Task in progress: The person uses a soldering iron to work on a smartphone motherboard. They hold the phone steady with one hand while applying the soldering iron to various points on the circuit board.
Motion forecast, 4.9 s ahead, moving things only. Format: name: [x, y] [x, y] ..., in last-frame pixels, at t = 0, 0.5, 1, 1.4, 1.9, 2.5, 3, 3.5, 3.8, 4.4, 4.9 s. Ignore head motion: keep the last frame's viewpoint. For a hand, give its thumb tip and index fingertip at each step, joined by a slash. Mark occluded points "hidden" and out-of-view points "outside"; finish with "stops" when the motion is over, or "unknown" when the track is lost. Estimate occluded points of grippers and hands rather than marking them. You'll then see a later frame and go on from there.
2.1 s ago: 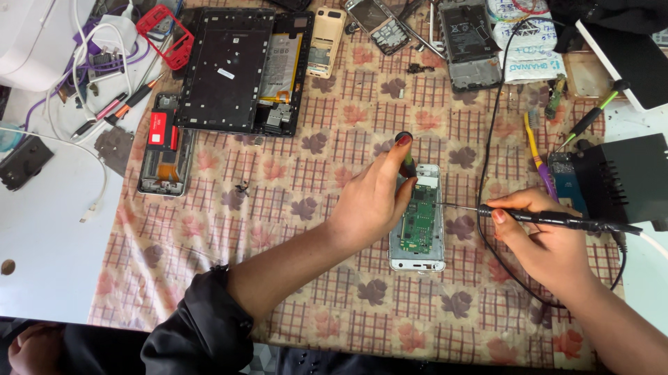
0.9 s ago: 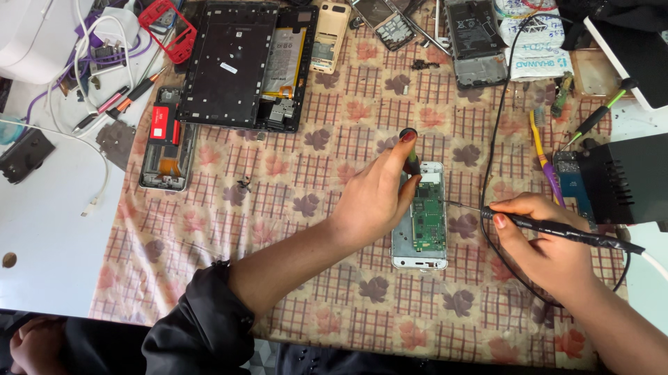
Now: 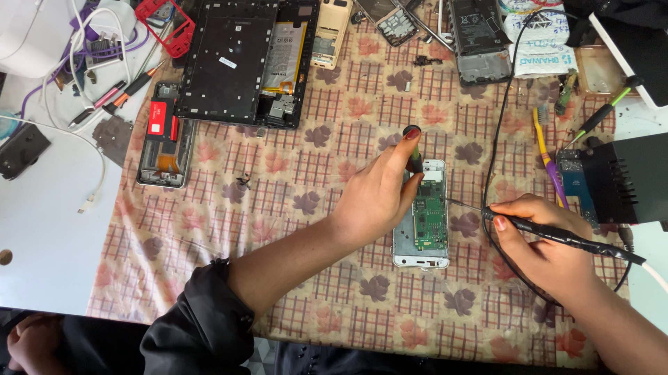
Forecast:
black soldering iron: [539, 229] [531, 244] [527, 253] [538, 235] [538, 236] [535, 239] [532, 249] [538, 236] [535, 240] [535, 244] [535, 237]
green and black screwdriver: [414, 153] [413, 152] [417, 160] [419, 162] [419, 162] [423, 169] [424, 167] [426, 170] [427, 171] [428, 177] [428, 176]
left hand: [417, 177]/[410, 131] [418, 176]/[409, 130] [418, 189]/[410, 135] [421, 189]/[415, 141] [422, 189]/[416, 140] [422, 189]/[423, 151] [424, 189]/[425, 150] [425, 190]/[426, 153] [426, 192]/[427, 153] [428, 194]/[432, 164] [427, 199]/[431, 159]
right hand: [495, 220]/[498, 207] [485, 229]/[492, 215] [481, 234]/[489, 220] [495, 226]/[496, 213] [493, 226]/[496, 213] [493, 228]/[495, 216] [485, 232]/[490, 221] [494, 227]/[499, 215] stops

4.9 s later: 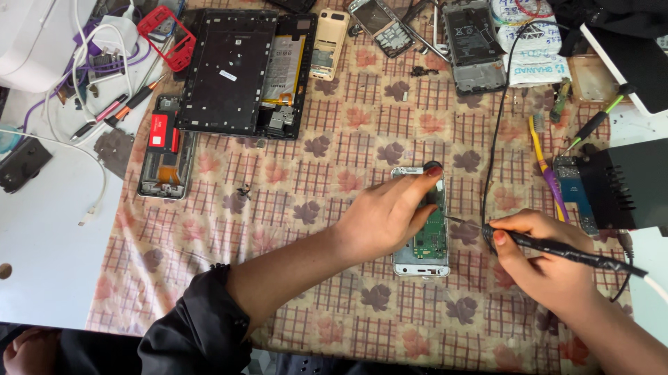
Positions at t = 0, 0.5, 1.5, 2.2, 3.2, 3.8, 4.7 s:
black soldering iron: [541, 245] [546, 245] [540, 250] [537, 252] [536, 264] [547, 246] [536, 264]

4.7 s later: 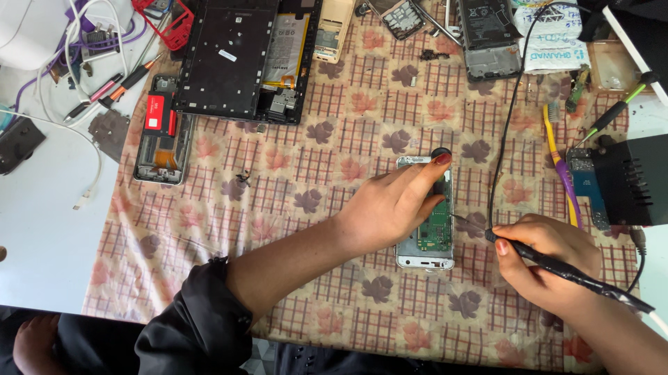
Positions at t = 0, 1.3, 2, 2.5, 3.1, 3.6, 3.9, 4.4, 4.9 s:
black soldering iron: [543, 260] [550, 244] [543, 242] [545, 245] [551, 222] [547, 232] [553, 214] [550, 223] [566, 200]
right hand: [494, 238]/[502, 229] [503, 231]/[505, 220] [497, 231]/[500, 217] [497, 231]/[501, 219] [510, 219]/[505, 214] [503, 227]/[503, 219] [511, 211]/[509, 212] [503, 218]/[501, 217] [531, 200]/[527, 204]

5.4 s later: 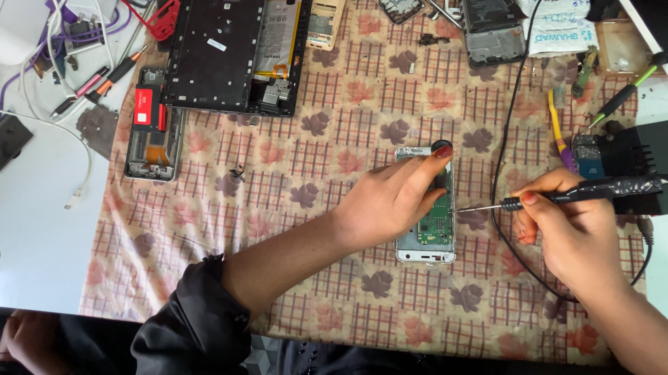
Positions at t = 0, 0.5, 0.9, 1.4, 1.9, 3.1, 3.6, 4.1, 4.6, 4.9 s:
black soldering iron: [564, 196] [557, 215] [552, 232] [545, 254] [556, 205] [543, 251] [559, 208] [549, 219] [549, 223] [548, 203]
right hand: [526, 198]/[522, 200] [516, 213]/[516, 214] [509, 225]/[509, 220] [497, 235]/[503, 231] [523, 202]/[518, 206] [498, 230]/[502, 227] [518, 208]/[518, 213] [508, 216]/[504, 216] [505, 218]/[505, 220] [513, 205]/[513, 208]

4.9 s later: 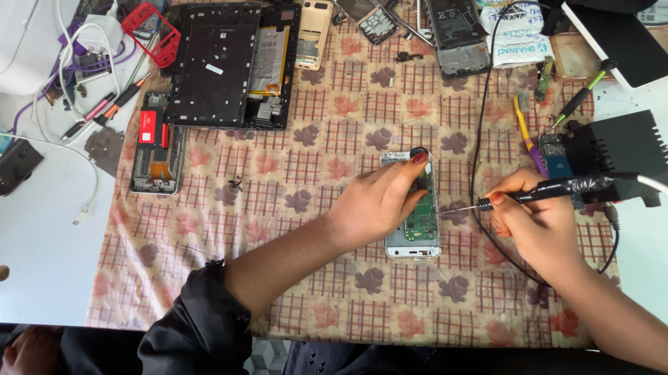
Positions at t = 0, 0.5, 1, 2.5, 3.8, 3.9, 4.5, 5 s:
black soldering iron: [527, 196] [526, 217] [527, 218] [513, 255] [521, 235] [518, 240] [524, 212] [526, 216]
right hand: [496, 200]/[496, 202] [485, 216]/[486, 216] [485, 216]/[485, 216] [472, 231]/[477, 226] [475, 222]/[482, 222] [474, 225]/[480, 222] [489, 211]/[489, 213] [489, 213]/[489, 215]

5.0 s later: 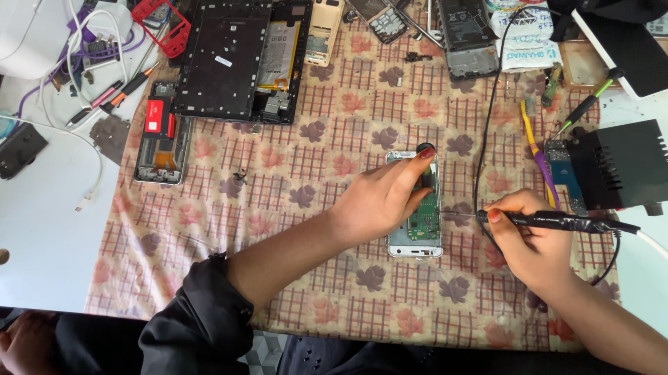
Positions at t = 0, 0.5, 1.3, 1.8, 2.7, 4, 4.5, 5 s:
black soldering iron: [530, 220] [527, 228] [519, 253] [520, 242] [517, 246] [529, 232] [525, 248] [523, 255]
right hand: [493, 216]/[493, 217] [487, 219]/[491, 219] [475, 229]/[482, 226] [477, 225]/[483, 221] [475, 224]/[481, 221] [487, 218]/[491, 216] [481, 226]/[487, 219] [479, 234]/[485, 227]

